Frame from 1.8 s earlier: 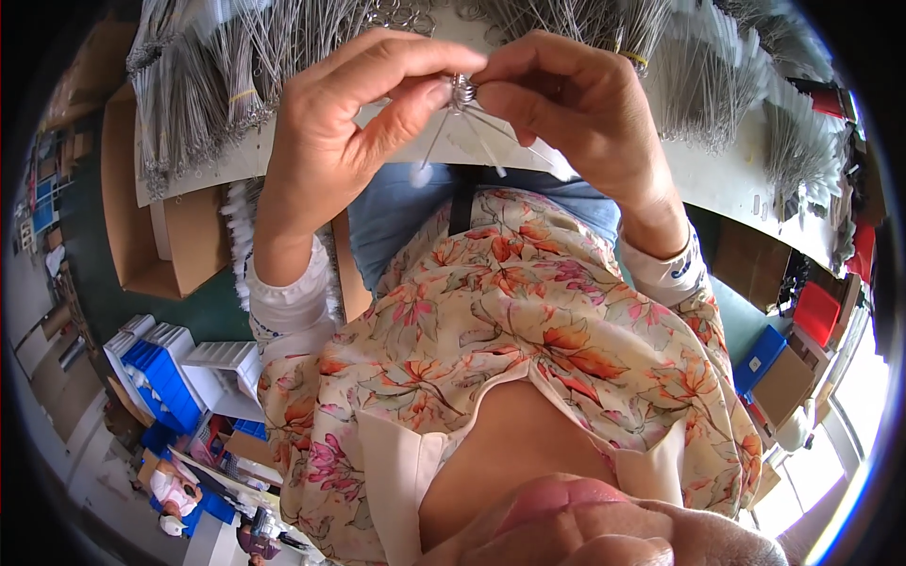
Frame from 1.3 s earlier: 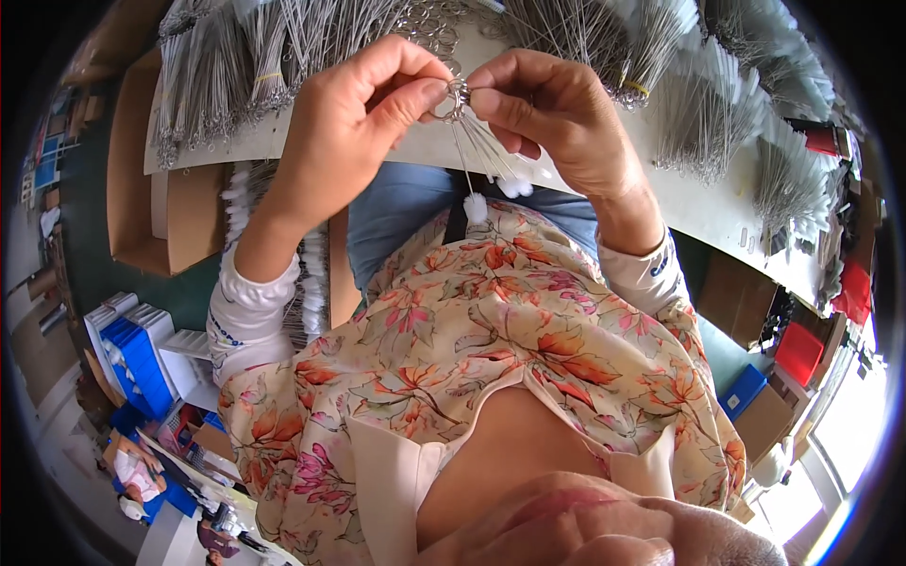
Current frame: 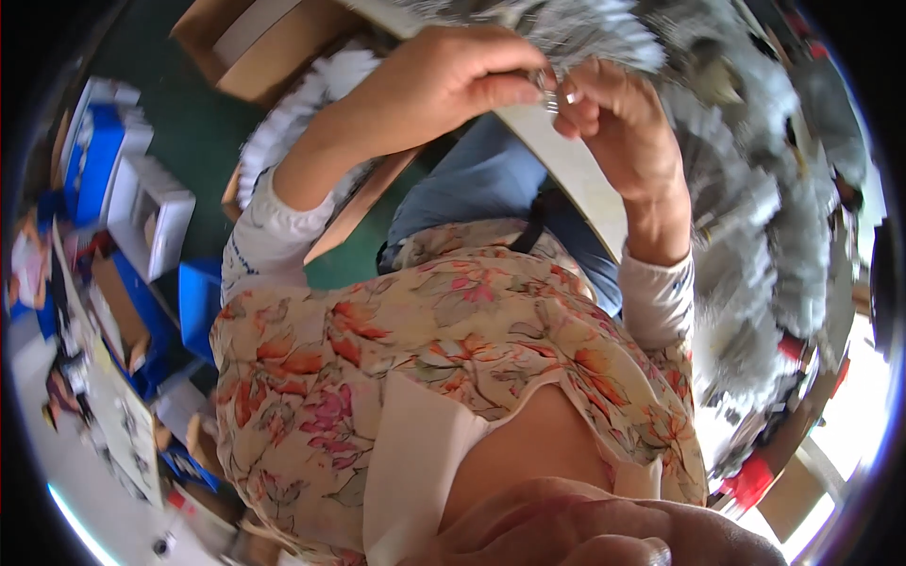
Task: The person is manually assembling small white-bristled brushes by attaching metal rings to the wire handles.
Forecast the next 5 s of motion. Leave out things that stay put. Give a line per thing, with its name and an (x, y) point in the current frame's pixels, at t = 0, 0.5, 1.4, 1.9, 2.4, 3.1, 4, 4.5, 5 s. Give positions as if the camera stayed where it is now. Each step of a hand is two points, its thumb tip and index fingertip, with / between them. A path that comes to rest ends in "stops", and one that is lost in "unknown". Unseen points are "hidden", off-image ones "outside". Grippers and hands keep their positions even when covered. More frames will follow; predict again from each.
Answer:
set of white brushes on a ring: (549, 96) (374, 142) hidden hidden hidden hidden hidden hidden hidden
small bunch of white wire brushes: hidden hidden hidden hidden (789, 172) hidden (836, 247) (649, 285) (687, 334)
left hand: (527, 92)/(542, 76) (349, 179)/(353, 167) outside outside (689, 1)/outside unknown
right hand: (593, 80)/(568, 89) (576, 165)/(567, 167) (799, 193)/(794, 189) (763, 127)/(762, 132) (783, 178)/(782, 180) (816, 230)/(812, 223) (838, 251)/(832, 233) (733, 269)/(722, 247) (646, 305)/(644, 301)

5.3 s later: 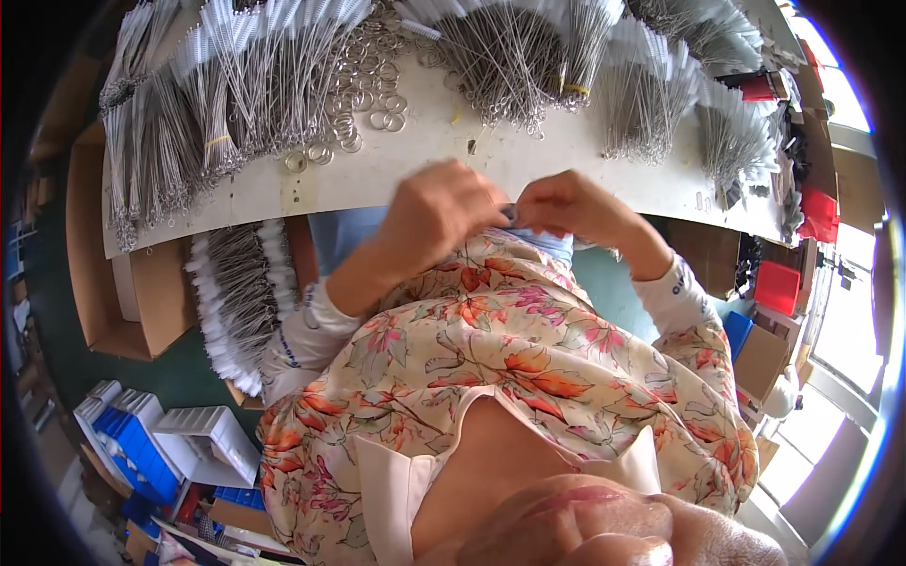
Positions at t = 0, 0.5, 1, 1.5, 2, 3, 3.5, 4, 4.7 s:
small bunch of white wire brushes: (515, 215) (481, 136) (585, 154) (560, 140) (451, 129) (492, 156) stops
metal split ring: hidden (411, 116) (443, 146) (421, 162) (416, 152) (403, 165) stops
small bunch of white wire brushes: hidden hidden hidden hidden hidden hidden hidden (684, 51) (711, 99)
left hand: (488, 203)/(484, 186) (413, 120)/(421, 116) (444, 140)/(452, 112) (416, 161)/(433, 127) (417, 156)/(427, 116) (291, 52)/(282, 58) (233, 34)/(242, 37) (143, 139)/(145, 148) (121, 92)/(131, 82)
right hand: (531, 208)/(528, 218) (494, 137)/(483, 137) (474, 177)/(467, 167) (458, 197)/(446, 182) (457, 152)/(445, 150) (453, 70)/(458, 59) outside (682, 69)/(677, 62) (717, 110)/(715, 108)

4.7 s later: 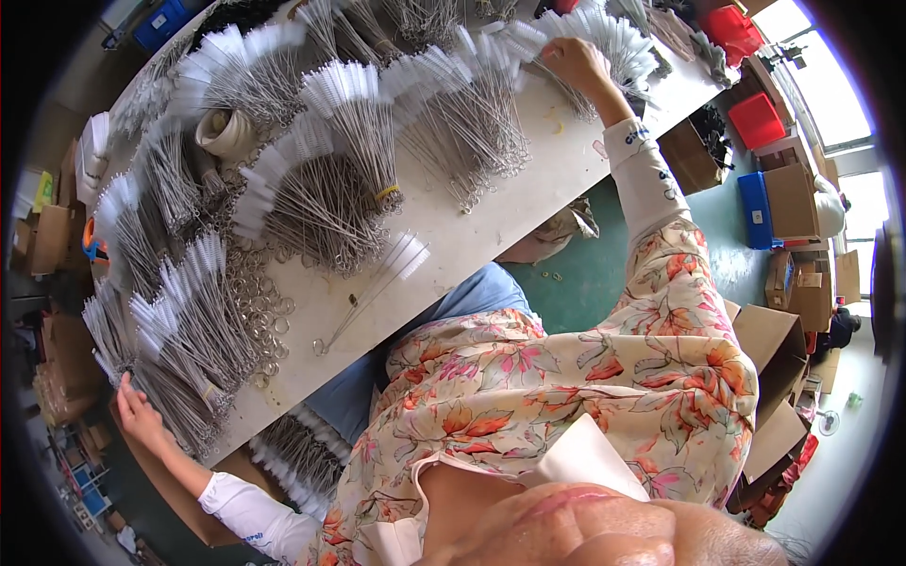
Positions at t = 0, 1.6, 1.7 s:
small bunch of white wire brushes: (535, 42) (530, 171) (526, 184)
left hand: (126, 385)/(128, 373) (404, 310)/(389, 290) (408, 311)/(394, 291)
right hand: (548, 48)/(546, 46) (474, 224)/(472, 222) (464, 240)/(460, 239)

